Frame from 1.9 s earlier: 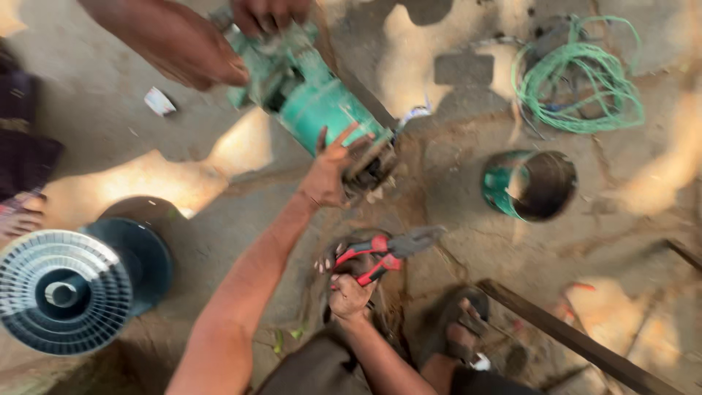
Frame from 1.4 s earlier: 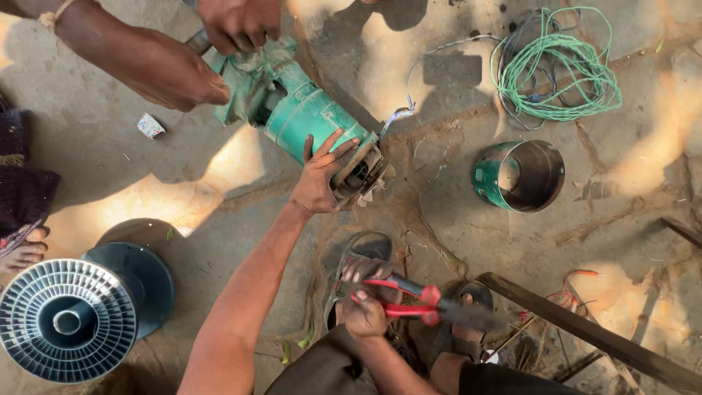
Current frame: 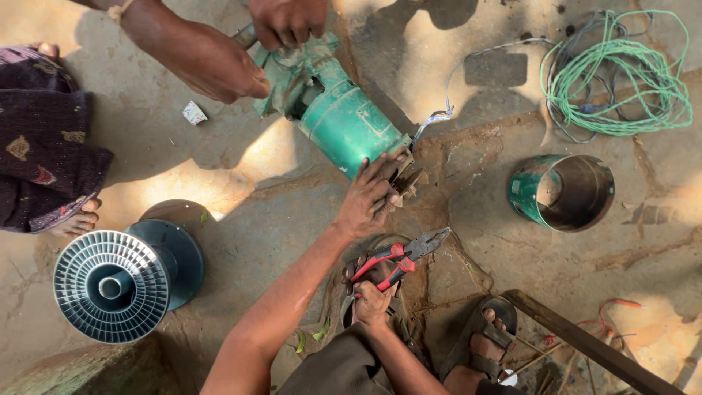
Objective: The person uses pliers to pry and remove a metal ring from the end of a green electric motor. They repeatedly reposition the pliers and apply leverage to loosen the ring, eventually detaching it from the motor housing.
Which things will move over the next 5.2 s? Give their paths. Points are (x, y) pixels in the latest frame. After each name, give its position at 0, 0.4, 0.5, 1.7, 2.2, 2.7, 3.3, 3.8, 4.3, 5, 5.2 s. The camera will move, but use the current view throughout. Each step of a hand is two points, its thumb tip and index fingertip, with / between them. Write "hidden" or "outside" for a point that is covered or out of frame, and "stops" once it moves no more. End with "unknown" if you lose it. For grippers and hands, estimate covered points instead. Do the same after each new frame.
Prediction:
red and black handled pliers: (401, 258) (396, 248) (393, 243) (405, 268) (358, 230) (398, 222) (396, 221) (414, 194) (392, 198) (407, 205) (415, 211)
rusty open-ended wrench: (384, 193) (375, 189) (374, 188) (377, 199) (364, 196) (375, 198) (376, 195) hidden hidden (380, 185) (387, 197)
left hand: (396, 193)/(390, 194) (394, 188)/(383, 146) (392, 190)/(385, 147) (380, 201)/(386, 181) (381, 199)/(384, 155) (380, 199)/(388, 155) (379, 197)/(383, 162) (399, 193)/(400, 161) (393, 190)/(393, 152) (391, 183)/(387, 162) (396, 192)/(396, 179)
right hand: (356, 284)/(359, 286) (357, 278)/(356, 261) (349, 267)/(351, 248) (366, 286)/(367, 267) (345, 254)/(349, 233) (441, 206)/(418, 175) (444, 202)/(409, 177) (462, 170)/(437, 152) (431, 172)/(410, 152) (451, 187)/(423, 164) (471, 201)/(445, 171)

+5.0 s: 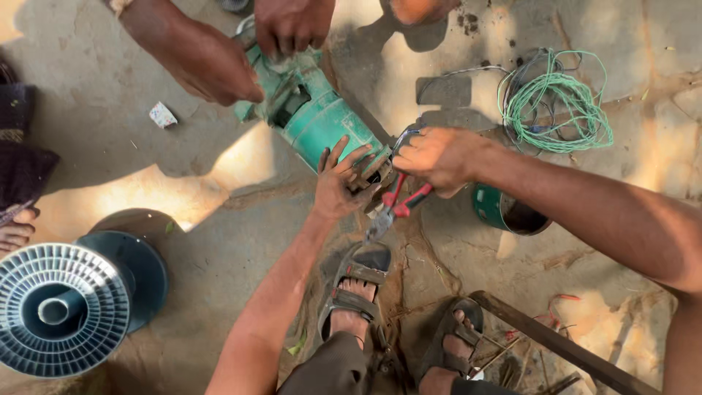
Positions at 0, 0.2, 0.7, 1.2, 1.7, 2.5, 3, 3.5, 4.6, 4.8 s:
red and black handled pliers: (395, 205) (399, 212) (432, 265) (413, 286) stops
rusty open-ended wrench: (362, 189) (371, 199) (327, 229) (345, 142) (346, 132) (348, 133) (346, 133) (343, 135) (342, 137) (370, 126)
left hand: (373, 187)/(369, 167) (380, 194)/(379, 182) (343, 218)/(346, 223) (361, 142)/(355, 147) (372, 133)/(370, 122) (372, 134)/(369, 124) (373, 136)/(370, 125) (371, 136)/(368, 128) (371, 138)/(367, 133) (383, 124)/(376, 136)
right hand: (432, 189)/(407, 168) (448, 203)/(424, 175) (431, 284)/(437, 278) (404, 179)/(385, 181) (373, 208)/(406, 177) (370, 209)/(404, 175) (365, 210)/(401, 174) (363, 214)/(404, 173) (394, 205)/(406, 185) (410, 253)/(439, 242)

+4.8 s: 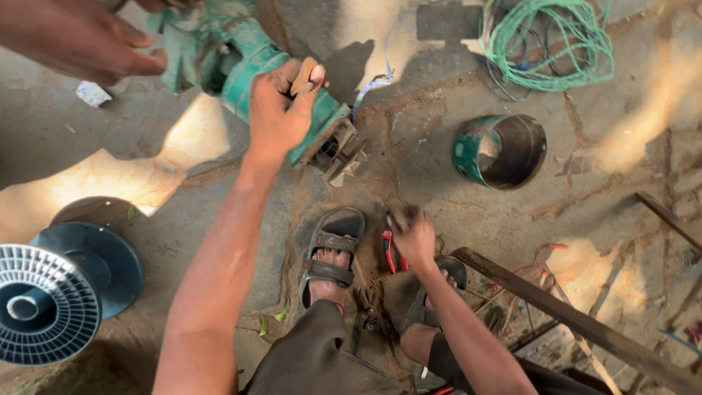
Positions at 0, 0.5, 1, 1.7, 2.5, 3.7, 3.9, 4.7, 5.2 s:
red and black handled pliers: (392, 244) (406, 231) (417, 104) (342, 70) (352, 12) (339, 70) (346, 87) (354, 6) (425, 138)
rusty open-ended wrench: (302, 79) (328, 103) (329, 106) (332, 111) (334, 109) (345, 104) (345, 107) (338, 107) (310, 187)
left hand: (316, 76)/(313, 91) (343, 104)/(336, 122) (343, 105)/(341, 116) (342, 121)/(336, 121) (338, 121)/(334, 132) (345, 120)/(345, 123) (348, 118)/(346, 118) (343, 119)/(337, 126) (311, 208)/(311, 187)
right hand: (383, 214)/(414, 201) (399, 251)/(408, 244) (440, 150)/(436, 98) (391, 102)/(370, 55) (403, 64)/(410, 32) (389, 99)/(360, 47) (396, 108)/(370, 63) (395, 62)/(380, 18) (431, 189)/(430, 143)

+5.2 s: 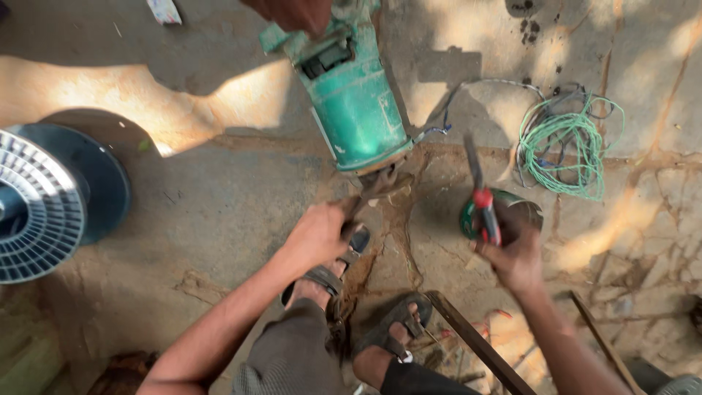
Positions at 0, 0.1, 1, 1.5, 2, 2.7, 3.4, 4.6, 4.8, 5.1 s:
red and black handled pliers: (483, 200) (460, 228) (484, 171) (439, 143) (476, 150) (462, 144) (446, 148) (482, 100) (437, 141) (478, 83)
rusty open-ended wrench: (362, 200) (359, 211) (404, 151) (406, 149) (405, 147) (410, 145) (407, 145) (402, 145) (405, 148) (400, 152)
left hand: (357, 220)/(361, 200) (343, 227)/(360, 202) (419, 158)/(415, 149) (410, 162)/(409, 142) (406, 162)/(407, 138) (406, 158)/(404, 129) (401, 157)/(401, 131) (406, 157)/(406, 152) (406, 159)/(400, 157) (404, 159)/(399, 156)
right hand: (471, 244)/(480, 204) (451, 270)/(458, 239) (477, 220)/(497, 170) (453, 191)/(458, 137) (453, 177)/(475, 140) (457, 176)/(479, 151) (441, 183)/(471, 163) (455, 158)/(475, 129) (457, 177)/(473, 144) (477, 155)/(503, 124)

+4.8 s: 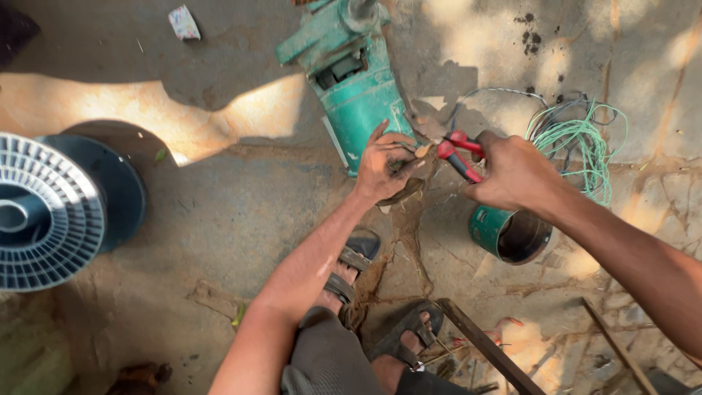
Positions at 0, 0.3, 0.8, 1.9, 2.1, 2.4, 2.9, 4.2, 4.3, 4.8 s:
red and black handled pliers: (451, 145) (491, 87) (449, 135) (459, 137) (523, 139) (474, 147) (509, 148) (495, 211) (504, 200) (451, 150)
right hand: (472, 179)/(486, 147) (492, 157)/(516, 127) (470, 189)/(482, 160) (464, 179)/(482, 151) (480, 169)/(503, 143) (467, 186)/(487, 159) (474, 175)/(502, 156) (463, 237)/(489, 212) (471, 230)/(496, 205) (468, 198)/(479, 158)

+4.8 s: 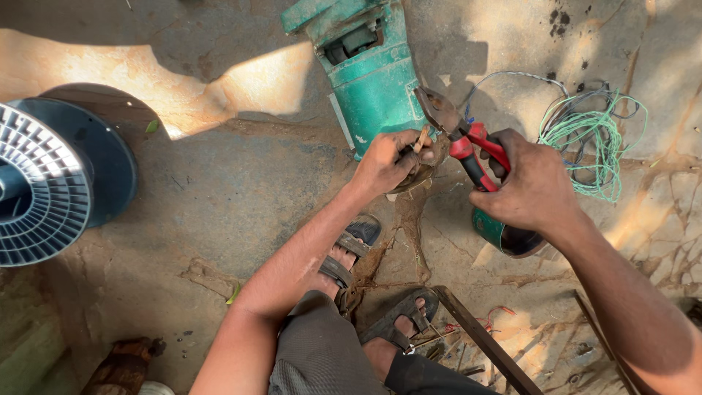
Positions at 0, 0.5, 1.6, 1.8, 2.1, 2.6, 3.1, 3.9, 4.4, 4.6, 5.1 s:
red and black handled pliers: (467, 139) (473, 123) (462, 118) (461, 117) (461, 117) (466, 120) (481, 116) (486, 108) (567, 46) (482, 114) (521, 88)
rusty open-ended wrench: (420, 142) (424, 136) (407, 137) (415, 146) (416, 138) (431, 136) (442, 124) (438, 133) stops
left hand: (429, 152)/(427, 145) (429, 147)/(432, 142) (421, 147)/(425, 141) (432, 154)/(430, 146) (437, 147)/(429, 144) (439, 138)/(431, 146) (455, 132)/(434, 141) (448, 135)/(429, 140) stops
right hand: (481, 192)/(497, 150) (497, 181)/(513, 150) (491, 172)/(501, 129) (494, 171)/(505, 131) (498, 170)/(501, 125) (498, 175)/(503, 129) (511, 171)/(514, 131) (514, 154)/(524, 130) (537, 117)/(558, 88) (511, 150)/(525, 125) (500, 150)/(523, 128)

